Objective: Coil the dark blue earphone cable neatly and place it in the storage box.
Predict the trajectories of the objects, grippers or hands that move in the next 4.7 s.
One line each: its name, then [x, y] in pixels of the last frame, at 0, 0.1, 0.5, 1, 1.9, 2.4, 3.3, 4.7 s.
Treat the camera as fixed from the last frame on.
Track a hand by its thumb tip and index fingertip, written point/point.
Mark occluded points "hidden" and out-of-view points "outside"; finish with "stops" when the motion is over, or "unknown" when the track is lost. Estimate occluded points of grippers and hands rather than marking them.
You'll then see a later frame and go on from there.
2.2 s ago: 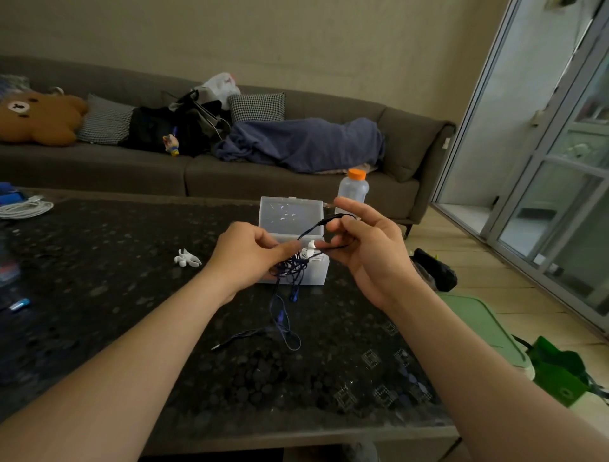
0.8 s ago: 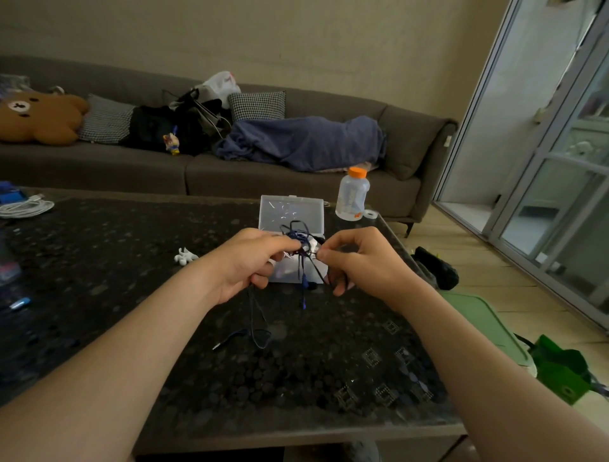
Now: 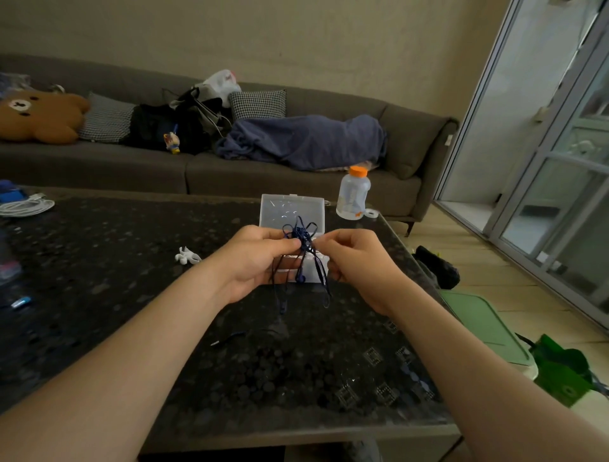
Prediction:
dark blue earphone cable: [304, 239] [304, 237] [304, 236] [311, 245] [318, 256] [318, 254] [315, 254] [313, 244]
left hand: [299, 243]/[306, 240] [300, 245]/[306, 240] [300, 242]/[289, 223] [306, 247]/[315, 228] [315, 247]/[320, 243] [315, 235]/[320, 240] [309, 242]/[315, 241] [312, 246]/[307, 230]
right hand: [318, 240]/[312, 247] [314, 245]/[310, 250] [316, 243]/[311, 245] [324, 241]/[312, 249] [324, 245]/[322, 249] [329, 240]/[321, 239] [324, 250]/[318, 234] [327, 244]/[319, 251]

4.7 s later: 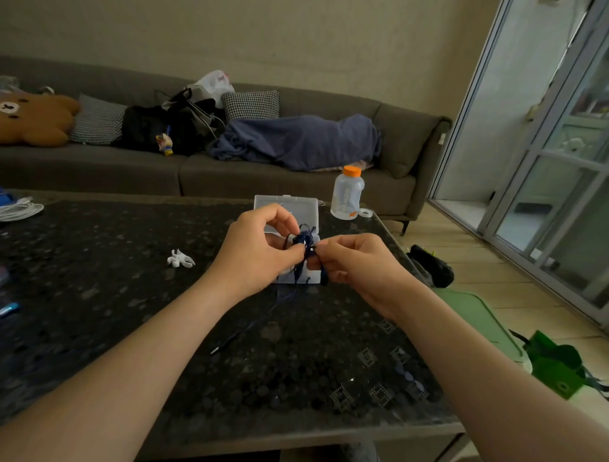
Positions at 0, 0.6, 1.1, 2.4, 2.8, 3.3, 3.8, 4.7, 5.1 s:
dark blue earphone cable: [305, 245] [309, 254] [310, 264] [294, 263] [293, 272] [283, 281] [283, 277] [297, 271] [297, 272]
left hand: [304, 247]/[298, 232] [297, 244]/[307, 239] [312, 256]/[317, 245] [300, 230]/[299, 238] [305, 227]/[304, 235] [289, 219]/[290, 227] [271, 202]/[280, 212] [295, 240]/[296, 236] [294, 241]/[299, 230]
right hand: [319, 245]/[311, 252] [321, 243]/[309, 249] [322, 245]/[310, 252] [312, 243]/[310, 247] [297, 266]/[297, 265] [294, 278]/[308, 276] [294, 287]/[290, 252] [308, 273]/[301, 256] [308, 267]/[300, 258]

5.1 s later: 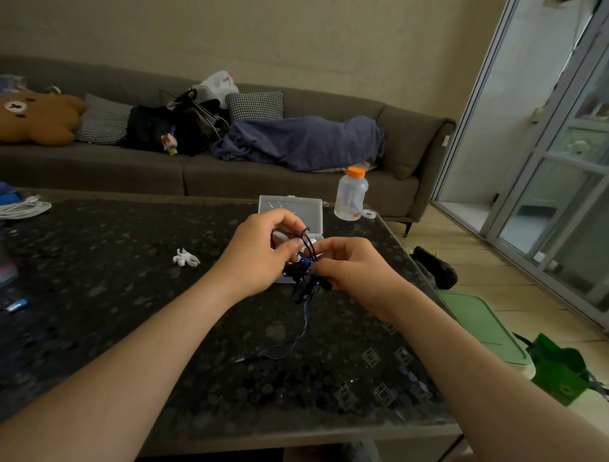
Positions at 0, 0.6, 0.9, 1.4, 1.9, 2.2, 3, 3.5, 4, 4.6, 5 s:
dark blue earphone cable: [303, 272] [304, 271] [305, 273] [308, 273] [312, 280] [309, 278] [311, 279] [307, 280] [295, 299] [292, 300] [311, 277]
left hand: [300, 242]/[305, 231] [303, 243]/[310, 237] [292, 234]/[299, 234] [290, 228]/[292, 198] [306, 244]/[296, 200] [305, 244]/[296, 200] [299, 243]/[280, 220] [284, 250]/[291, 223] [290, 273]/[298, 286] [285, 283]/[299, 293] [310, 251]/[319, 258]
right hand: [313, 268]/[306, 258] [308, 271]/[311, 263] [309, 256]/[312, 254] [311, 259]/[306, 263] [315, 250]/[315, 237] [315, 247]/[312, 242] [321, 277]/[302, 269] [316, 265]/[309, 271] [327, 245]/[321, 254] [354, 211]/[346, 211] [381, 220]/[375, 213]

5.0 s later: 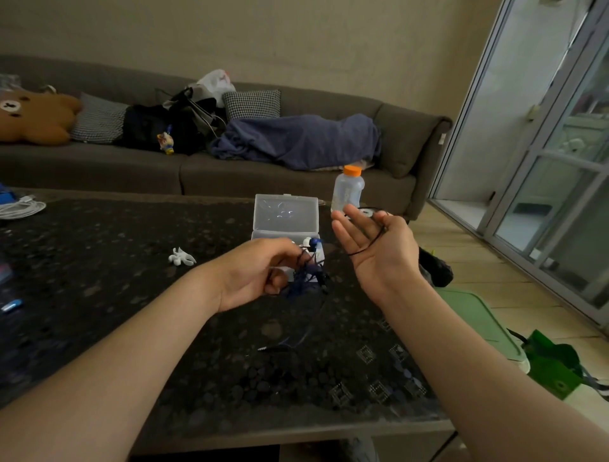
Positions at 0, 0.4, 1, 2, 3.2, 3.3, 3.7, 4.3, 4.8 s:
dark blue earphone cable: [305, 275] [293, 276] [294, 275] [303, 257] [297, 258] [296, 263] [300, 271] [294, 266] [302, 267]
left hand: [305, 249]/[314, 256] [294, 234]/[304, 249] [294, 232]/[306, 245] [300, 254]/[306, 239] [291, 243]/[300, 246] [290, 247]/[301, 247] [294, 251]/[304, 246] [295, 247]/[297, 235] [291, 255]/[302, 231]
right hand: [376, 218]/[369, 211] [352, 253]/[354, 243] [302, 276]/[302, 271] [316, 254]/[308, 241] [312, 274]/[314, 254] [310, 260]/[310, 247] [315, 245]/[311, 237] [311, 256]/[308, 250] [311, 254]/[314, 244]

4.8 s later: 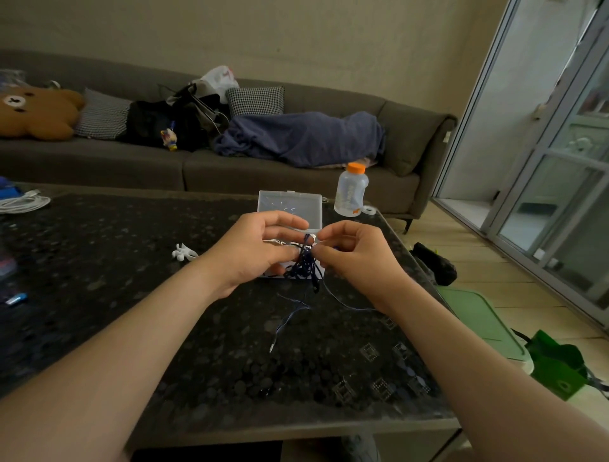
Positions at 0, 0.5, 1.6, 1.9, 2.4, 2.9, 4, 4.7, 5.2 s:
dark blue earphone cable: [305, 264] [308, 261] [313, 262] [311, 262] [302, 251] [299, 248] [291, 242] [299, 244] [292, 250]
left hand: [295, 251]/[307, 227] [302, 262]/[308, 222] [306, 237]/[310, 247] [308, 248]/[311, 245] [287, 226]/[297, 232] [294, 222]/[297, 223] [260, 217]/[273, 219] [283, 235]/[279, 216] [284, 228]/[279, 215]
right hand: [315, 250]/[318, 241] [317, 252]/[314, 242] [314, 241]/[325, 234] [314, 237]/[318, 231] [323, 237]/[327, 230] [310, 236]/[310, 227] [311, 222]/[313, 219] [323, 231]/[317, 223] [299, 244]/[299, 233]

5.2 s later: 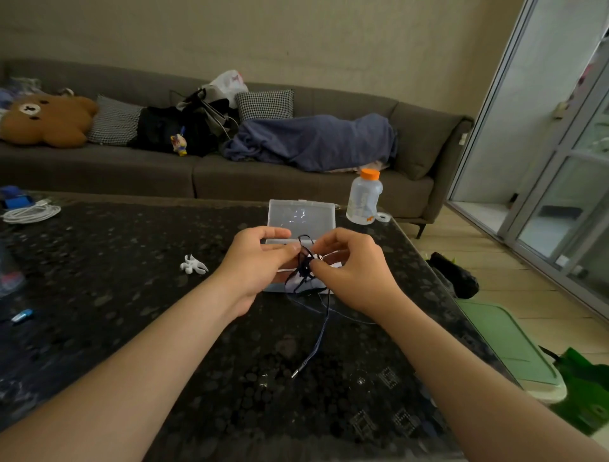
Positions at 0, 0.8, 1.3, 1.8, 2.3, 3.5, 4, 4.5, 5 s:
dark blue earphone cable: [305, 267] [308, 283] [327, 266] [320, 263] [320, 273] [311, 266] [308, 259] [306, 261] [310, 257]
left hand: [296, 244]/[291, 229] [310, 267]/[309, 228] [307, 261]/[319, 268] [294, 253]/[304, 249] [302, 250]/[311, 254] [319, 274]/[314, 258] [316, 271]/[308, 255] [318, 274]/[314, 248] [305, 253]/[308, 236]
right hand: [313, 261]/[313, 250] [313, 272]/[309, 272] [328, 247]/[322, 250] [324, 246]/[322, 246] [331, 231]/[320, 254] [350, 231]/[350, 229] [324, 271]/[318, 252] [319, 263]/[315, 249] [317, 264]/[316, 250]

